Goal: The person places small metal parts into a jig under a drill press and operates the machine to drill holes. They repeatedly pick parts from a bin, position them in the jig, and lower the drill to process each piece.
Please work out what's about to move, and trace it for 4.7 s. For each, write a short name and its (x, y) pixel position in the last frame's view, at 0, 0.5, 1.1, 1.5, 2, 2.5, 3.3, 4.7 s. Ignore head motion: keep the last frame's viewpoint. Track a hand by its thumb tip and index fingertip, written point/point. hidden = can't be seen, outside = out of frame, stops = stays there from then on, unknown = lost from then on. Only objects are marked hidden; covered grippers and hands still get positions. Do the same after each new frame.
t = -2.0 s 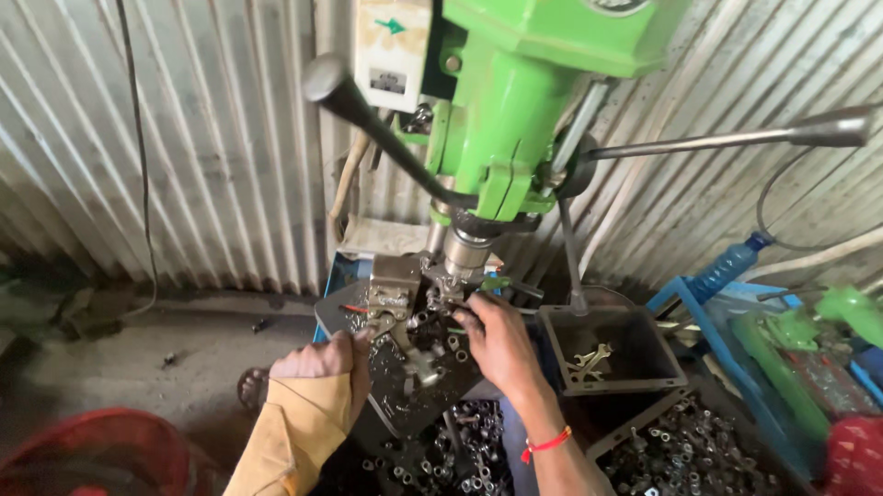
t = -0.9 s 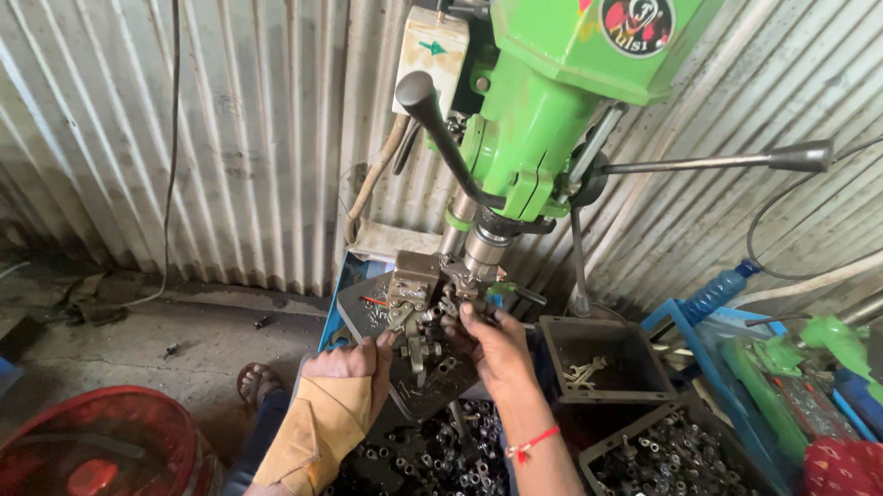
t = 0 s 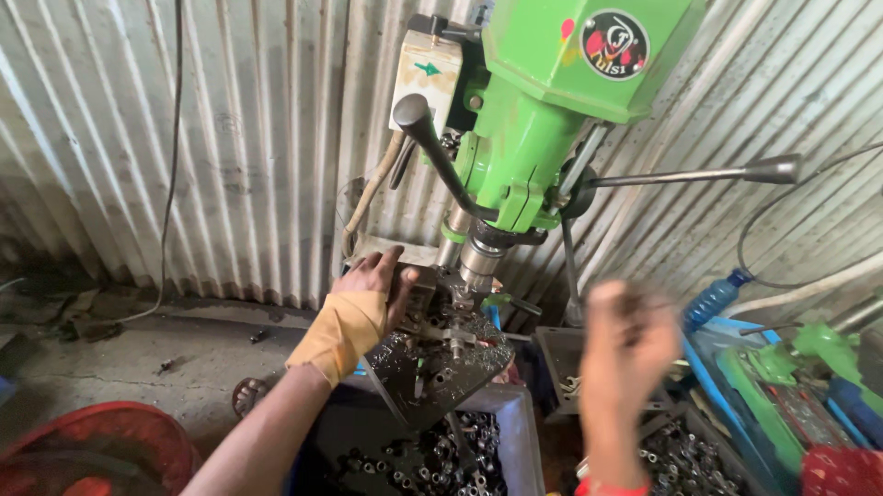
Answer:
drill press feed handle: (683, 176) (626, 213) (635, 222) (641, 229) (648, 236) (646, 239) (630, 258) (688, 173)
metal jig clamp lever: (430, 332) hidden hidden hidden (433, 333) (439, 331) hidden (415, 353)
left hand: (402, 276)/(391, 258) (597, 211)/(608, 204) (673, 258)/(639, 295) (627, 273)/(626, 271) (405, 280)/(399, 267) (412, 278)/(403, 266) (631, 266)/(621, 270) (392, 353)/(376, 370)
right hand: (606, 289)/(615, 298) outside/(790, 224) outside/(837, 265) outside/(851, 283) (823, 272)/(751, 322) (819, 279)/(744, 335) (784, 309)/(741, 337) (496, 385)/(495, 365)

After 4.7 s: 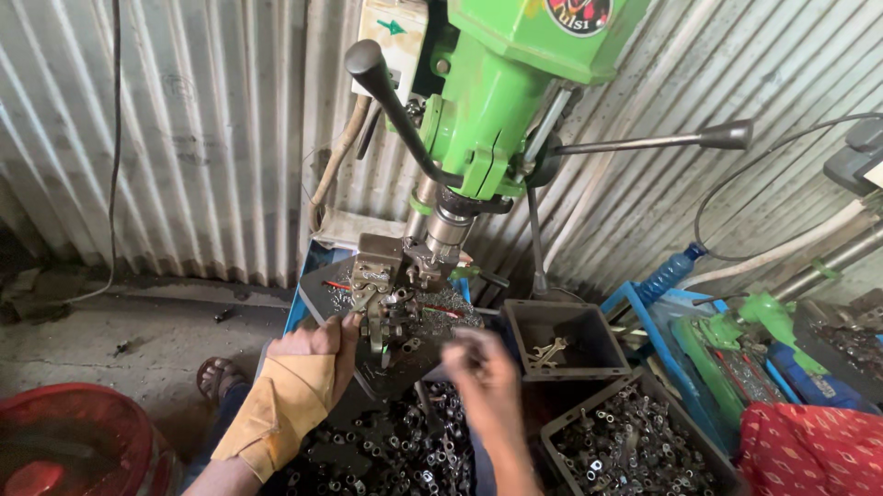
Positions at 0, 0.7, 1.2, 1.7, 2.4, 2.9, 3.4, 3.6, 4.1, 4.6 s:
drill press feed handle: (646, 142) (646, 142) (646, 142) (646, 142) (610, 185) (600, 192) (594, 195) (592, 197) stops
metal jig clamp lever: (375, 325) (375, 317) (374, 316) (401, 303) stops
small dark metal part: (469, 351) (425, 297) (413, 291) hidden hidden hidden hidden hidden hidden hidden
left hand: (351, 325)/(335, 343) (354, 325)/(340, 335) (352, 322)/(336, 335) (381, 255)/(361, 231) (387, 254)/(363, 232) (386, 255)/(363, 227) stops
right hand: (456, 354)/(456, 335) (441, 304)/(437, 299) (430, 301)/(431, 296) (523, 275)/(527, 270) (784, 188)/(701, 244) (769, 214)/(689, 262) (753, 227)/(676, 273) (746, 229)/(673, 276) (744, 240)/(667, 283) (742, 248)/(663, 292)

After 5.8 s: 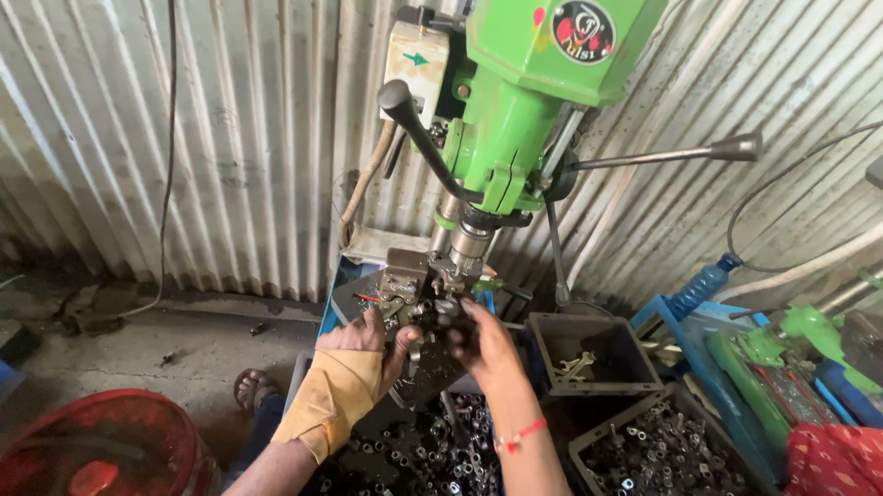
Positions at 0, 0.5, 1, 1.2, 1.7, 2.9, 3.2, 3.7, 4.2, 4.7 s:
drill press feed handle: (655, 157) (655, 157) (655, 157) (655, 157) (655, 157) (622, 209) (618, 213) (616, 215) (616, 219) (610, 229)
metal jig clamp lever: (407, 333) (410, 334) (411, 333) (410, 332) (424, 313) stops
small dark metal part: hidden (434, 328) (458, 319) (441, 299) hidden hidden hidden hidden hidden hidden
left hand: (414, 332)/(374, 324) (415, 330)/(374, 322) (416, 331)/(373, 325) (416, 331)/(376, 326) (413, 263)/(390, 237) (421, 265)/(399, 253) stops
right hand: (474, 304)/(461, 307) (443, 348)/(441, 326) (460, 323)/(460, 321) (459, 306)/(456, 303) (546, 297)/(547, 297) (801, 234)/(722, 287) (790, 241)/(716, 295) (785, 251)/(711, 303) (782, 256)/(708, 315) (753, 277)/(686, 327)

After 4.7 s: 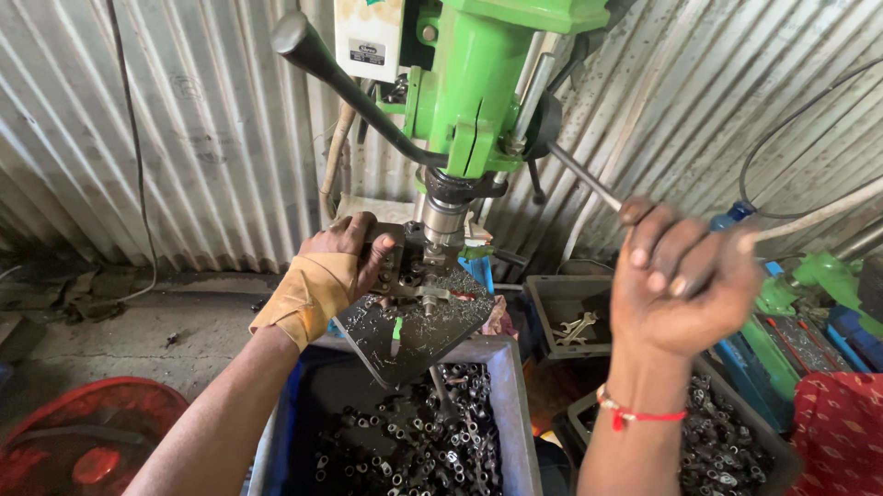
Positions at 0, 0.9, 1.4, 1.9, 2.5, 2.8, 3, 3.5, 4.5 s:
drill press feed handle: (596, 186) (652, 97) (652, 97) (652, 97) (652, 97) (652, 97) (636, 100) (613, 147) (608, 162)
metal jig clamp lever: (406, 292) (385, 311) (377, 317) (382, 311) (397, 306) (400, 291) stops
left hand: (392, 239)/(368, 222) (389, 310)/(347, 311) (381, 318)/(341, 309) (389, 312)/(346, 308) (368, 282)/(333, 284) (374, 236)/(356, 215) stops
right hand: (762, 236)/(681, 298) (568, 326)/(538, 315) (415, 304)/(432, 295) (445, 281)/(443, 275) (452, 280)/(453, 279) (716, 181)/(690, 170) (867, 43)/(769, 98) (824, 155)/(722, 217) (792, 195)/(699, 250)

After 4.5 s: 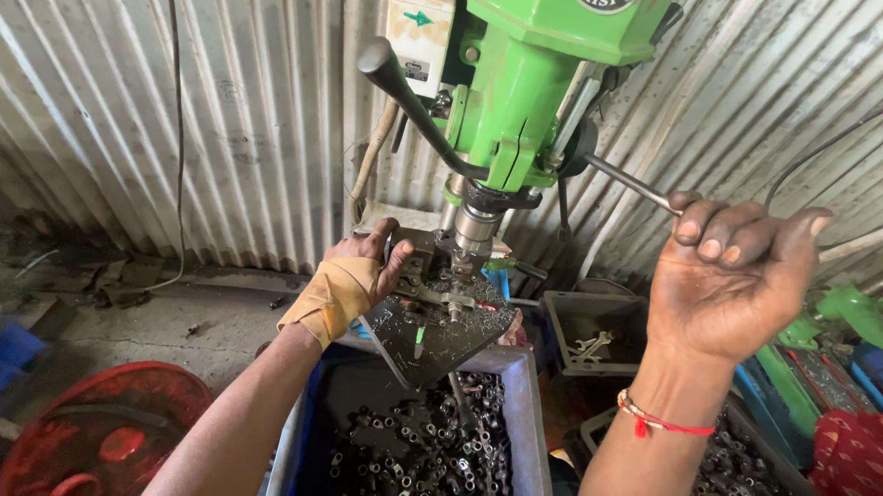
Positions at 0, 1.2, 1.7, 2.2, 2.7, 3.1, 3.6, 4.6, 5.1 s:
drill press feed handle: (642, 189) (635, 202) (693, 125) (693, 125) (693, 125) (693, 125) (693, 125) (656, 172) (647, 184)
metal jig clamp lever: (429, 295) (429, 296) (427, 295) (404, 320) (401, 320) (407, 320) (408, 318) (428, 299) (430, 297)
small dark metal part: hidden hidden hidden hidden hidden (438, 321) (443, 286) hidden hidden
left hand: (410, 246)/(390, 223) (410, 250)/(388, 224) (401, 276)/(374, 287) (400, 320)/(375, 310) (402, 316)/(375, 315) (404, 313)/(376, 309) (404, 312)/(379, 310) (417, 244)/(396, 234) (418, 244)/(399, 234)
right hand: (825, 234)/(730, 280) (797, 267)/(709, 301) (650, 307)/(629, 290) (488, 302)/(483, 302) (467, 335)/(473, 319) (432, 338)/(433, 312) (457, 292)/(468, 284) (873, 183)/(773, 237) (852, 220)/(758, 267)

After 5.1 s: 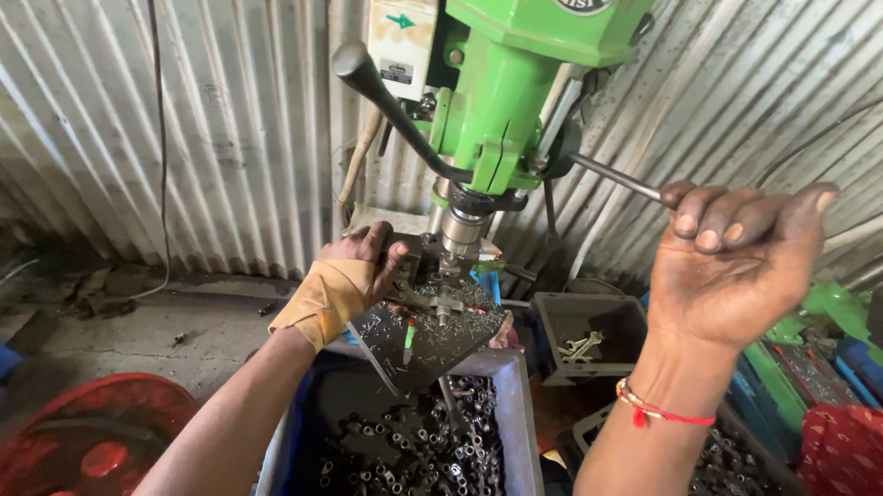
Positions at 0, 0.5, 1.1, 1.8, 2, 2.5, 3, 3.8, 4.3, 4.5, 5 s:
drill press feed handle: (629, 182) (624, 189) (620, 197) (618, 206) (608, 223) (670, 125) (670, 125) (670, 125) (670, 125) (672, 125) (641, 170)
metal jig clamp lever: (418, 299) (419, 298) (418, 300) (418, 299) (418, 299) (397, 318) (397, 321) (398, 319) (414, 298) stops
small dark metal part: hidden hidden hidden hidden hidden (437, 278) (483, 326) hidden hidden hidden hidden
left hand: (404, 245)/(386, 236) (405, 245)/(387, 235) (405, 245)/(387, 235) (405, 247)/(386, 233) (402, 247)/(381, 232) (394, 318)/(359, 311) (392, 316)/(362, 309) (394, 312)/(362, 306) (385, 243)/(367, 223) (400, 244)/(384, 233) (402, 244)/(385, 235)
right hand: (825, 213)/(737, 262) (809, 227)/(726, 275) (799, 248)/(714, 288) (778, 267)/(699, 303) (738, 289)/(672, 306) (460, 279)/(449, 277) (508, 325)/(492, 315) (454, 283)/(453, 281) (566, 267)/(562, 264) (862, 126)/(780, 138) (823, 190)/(755, 240)

